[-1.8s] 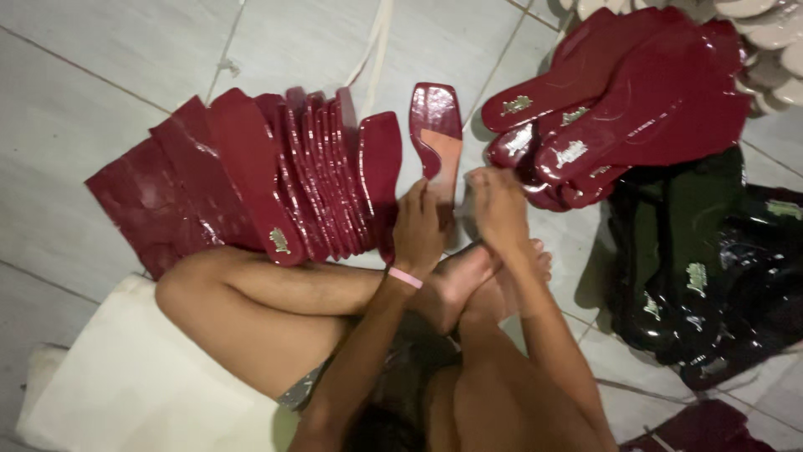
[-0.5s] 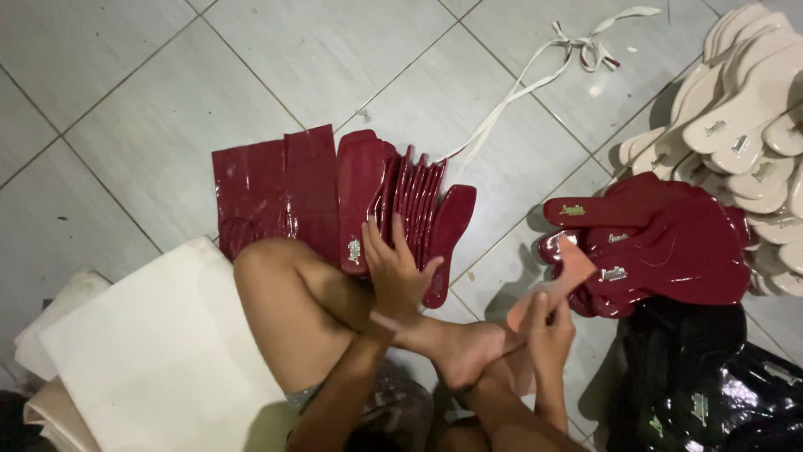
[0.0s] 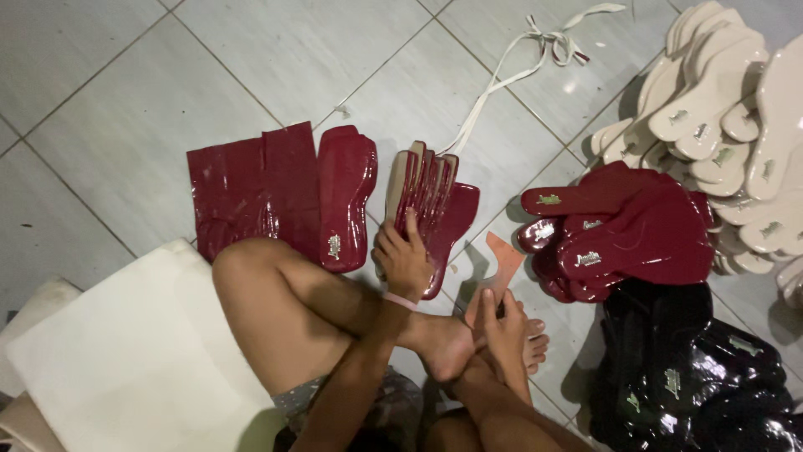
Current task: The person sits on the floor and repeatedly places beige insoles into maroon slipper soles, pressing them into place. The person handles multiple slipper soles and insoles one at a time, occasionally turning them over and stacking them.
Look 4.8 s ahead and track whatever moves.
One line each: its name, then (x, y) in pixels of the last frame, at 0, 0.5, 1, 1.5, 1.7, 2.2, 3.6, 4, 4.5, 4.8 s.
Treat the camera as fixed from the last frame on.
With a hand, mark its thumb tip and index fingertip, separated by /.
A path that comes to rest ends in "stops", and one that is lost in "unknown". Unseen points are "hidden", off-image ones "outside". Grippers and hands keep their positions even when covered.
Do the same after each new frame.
peach insole-shaped template: (498, 274) (519, 272) (507, 244) (514, 265) (514, 265) (514, 265) (520, 249) (525, 255) (533, 264) (497, 232)
stack of maroon insoles: (427, 207) (444, 223) (450, 222) (442, 236) (460, 214) (481, 264) (458, 230) (470, 211) (475, 223) (460, 213)
left hand: (429, 252)/(406, 205) (442, 275)/(417, 230) (460, 254)/(435, 230) (413, 252)/(439, 259) (384, 248)/(386, 232) (505, 293)/(521, 224) (457, 256)/(448, 235) (486, 239)/(475, 219) (501, 244)/(497, 210) (439, 263)/(439, 220)
right hand: (489, 292)/(490, 292) (506, 289)/(503, 286) (490, 270)/(524, 254) (433, 270)/(447, 238) (448, 270)/(497, 228) (436, 277)/(456, 239) (489, 285)/(504, 277) (518, 273)/(521, 273) (505, 282)/(504, 269) (474, 263)/(474, 255)

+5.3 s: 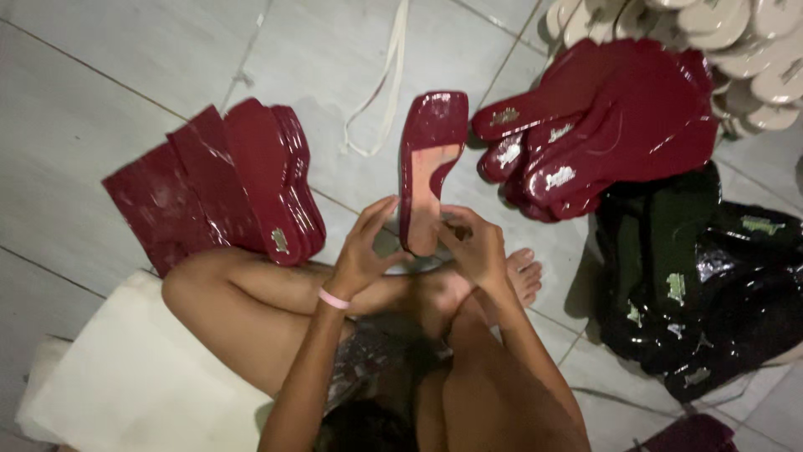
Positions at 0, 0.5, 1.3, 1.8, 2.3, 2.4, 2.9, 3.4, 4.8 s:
peach insole-shaped template: (424, 195) (412, 196) (414, 195) (414, 192) (413, 191) (413, 191) (410, 174) (413, 179) (410, 181)
thin marking pen: hidden hidden hidden hidden (446, 172) (449, 171) (465, 189) (481, 206) hidden
glossy maroon insole: (428, 167) (422, 167) (422, 167) (422, 167) (422, 167) (422, 167) (422, 167) (426, 165) (338, 184)
left hand: (411, 258)/(396, 197) (418, 262)/(407, 215) (418, 263)/(414, 218) (415, 242)/(410, 199) (410, 242)/(418, 170) (407, 231)/(422, 164) (412, 217)/(420, 162) (437, 208)/(402, 181) (432, 210)/(395, 178)
right hand: (440, 228)/(445, 209) (436, 249)/(438, 207) (434, 253)/(436, 209) (454, 230)/(458, 197) (457, 179)/(451, 170) (454, 175)/(451, 167) (438, 219)/(422, 211) (508, 204)/(495, 201) (444, 258)/(449, 205)

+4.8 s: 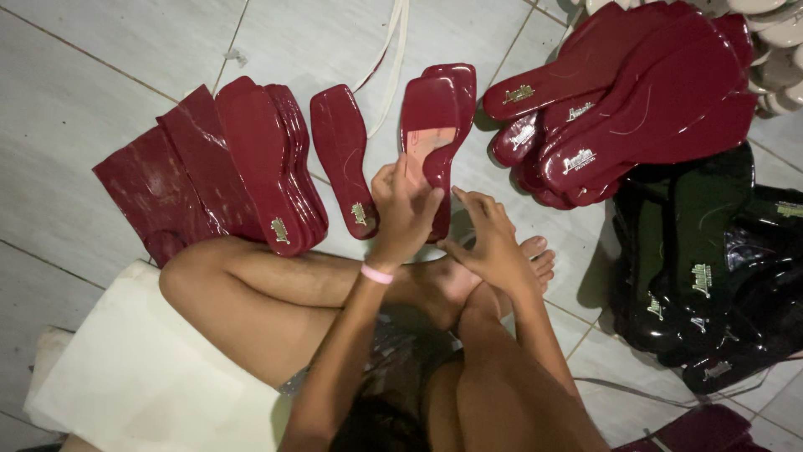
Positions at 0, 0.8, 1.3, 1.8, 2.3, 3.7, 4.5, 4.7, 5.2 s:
thin marking pen: hidden hidden hidden hidden (497, 175) (497, 188) (468, 192) hidden hidden
glossy maroon insole: (427, 153) (432, 152) (438, 145) (438, 144) (438, 144) (426, 142) (346, 146) stops
left hand: (437, 192)/(402, 153) (425, 244)/(412, 160) (422, 242)/(417, 163) (425, 240)/(417, 167) (419, 215)/(431, 142) (440, 190)/(407, 150) (456, 204)/(416, 157) (453, 220)/(413, 161) (425, 239)/(420, 180)
right hand: (444, 245)/(457, 189) (439, 242)/(449, 188) (439, 238)/(444, 182) (435, 238)/(443, 183) (499, 177)/(490, 174) (511, 188)/(499, 180) (476, 200)/(470, 189) (455, 224)/(455, 180) (437, 239)/(448, 169)

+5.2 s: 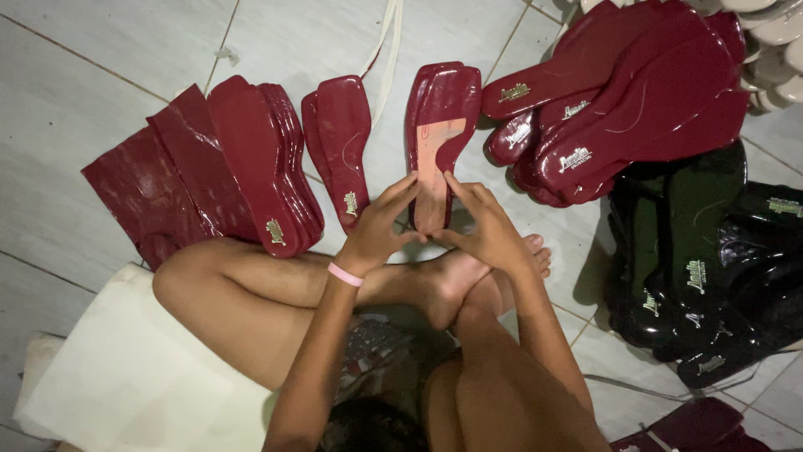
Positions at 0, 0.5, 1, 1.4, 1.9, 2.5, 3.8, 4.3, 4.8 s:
peach insole-shaped template: (432, 169) (429, 170) (428, 171) (432, 169) (433, 169) (431, 153) (371, 143) (419, 160) (431, 165)
thin marking pen: hidden hidden hidden (493, 174) (471, 147) (492, 178) (474, 192) hidden hidden
glossy maroon insole: (444, 148) (443, 148) (445, 148) (445, 148) (445, 148) (444, 148) (338, 146) stops
left hand: (424, 240)/(419, 181) (420, 238)/(419, 184) (423, 225)/(421, 192) (415, 212)/(429, 157) (414, 204)/(439, 142) (446, 196)/(431, 143) (374, 160)/(348, 144) (413, 188)/(395, 157) (427, 237)/(405, 170)
right hand: (437, 240)/(447, 171) (438, 240)/(443, 172) (436, 239)/(443, 175) (496, 174)/(487, 174) (478, 152)/(472, 138) (509, 188)/(495, 175) (488, 196)/(478, 193) (448, 203)/(455, 172) (446, 218)/(448, 169)

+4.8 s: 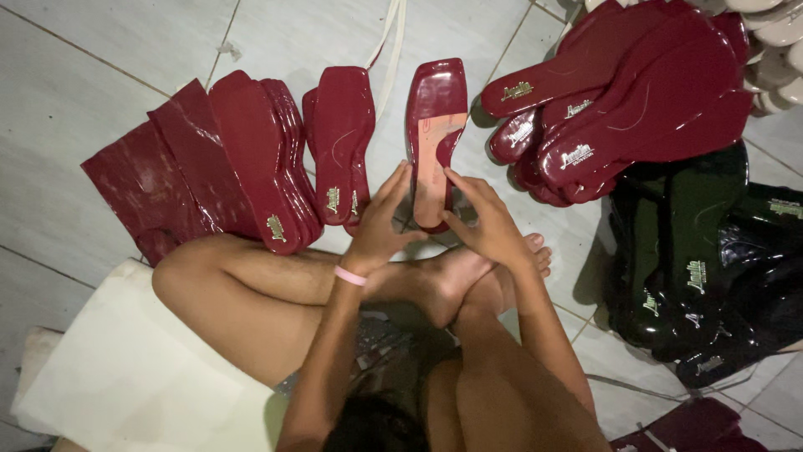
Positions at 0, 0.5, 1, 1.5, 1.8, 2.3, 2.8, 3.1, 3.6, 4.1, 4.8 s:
peach insole-shaped template: (432, 166) (427, 168) (427, 169) (425, 168) (426, 168) (428, 169) (427, 166) (425, 150) (419, 147) (353, 148) (427, 164)
thin marking pen: hidden hidden hidden hidden hidden (490, 175) (464, 147) (474, 159) (491, 178) (498, 191) hidden
glossy maroon insole: (434, 144) (433, 146) (433, 146) (433, 146) (433, 146) (433, 146) (433, 146) (433, 146) (429, 139) (319, 142) (319, 142)
left hand: (427, 238)/(406, 171) (424, 236)/(418, 185) (422, 235)/(419, 186) (425, 222)/(419, 181) (424, 222)/(418, 182) (417, 212)/(421, 160) (420, 221)/(426, 141) (421, 192)/(428, 135) (438, 178)/(407, 146) (383, 184)/(372, 169) (420, 229)/(416, 177)
right hand: (446, 218)/(448, 170) (443, 230)/(444, 172) (443, 230)/(442, 171) (441, 228)/(441, 173) (440, 228)/(441, 172) (492, 172)/(483, 174) (474, 151)/(465, 134) (446, 195)/(436, 180) (512, 183)/(499, 177) (519, 193)/(505, 190) (444, 227)/(444, 170)

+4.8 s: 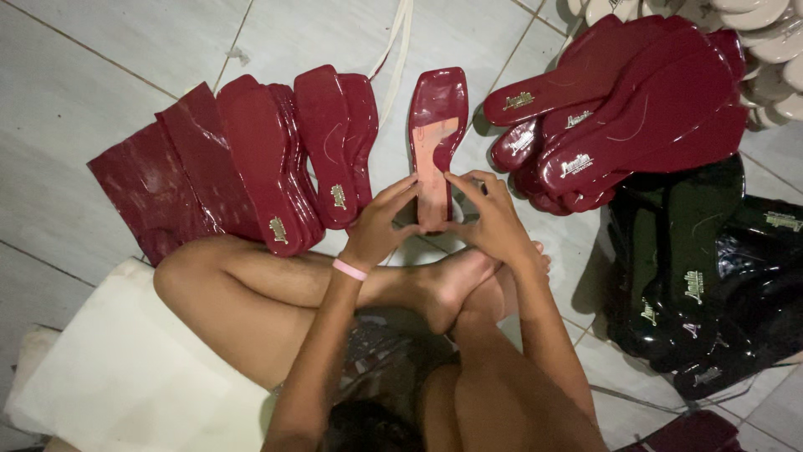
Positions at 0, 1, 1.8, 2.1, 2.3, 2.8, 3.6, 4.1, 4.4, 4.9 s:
peach insole-shaped template: (430, 168) (428, 168) (427, 165) (428, 166) (426, 147) (427, 151) (395, 153) (429, 176) stops
thin marking pen: hidden hidden (472, 151) (461, 141) (469, 151) (489, 176) (496, 186) hidden hidden hidden
glossy maroon insole: (437, 149) (435, 150) (435, 150) (435, 150) (435, 150) (436, 148) (372, 142) stops
left hand: (421, 232)/(419, 181) (424, 231)/(418, 181) (423, 236)/(437, 181) (421, 236)/(435, 187) (423, 229)/(432, 191) (453, 192)/(428, 167) (416, 191)/(391, 137) (426, 245)/(409, 179) (418, 239)/(414, 189) (416, 237)/(416, 194)
right hand: (445, 231)/(447, 175) (444, 229)/(445, 178) (478, 154)/(470, 143) (468, 146)/(461, 131) (440, 175)/(435, 160) (511, 173)/(492, 171) (515, 184)/(501, 186) (439, 233)/(443, 178) (443, 232)/(441, 177) (436, 236)/(439, 179)

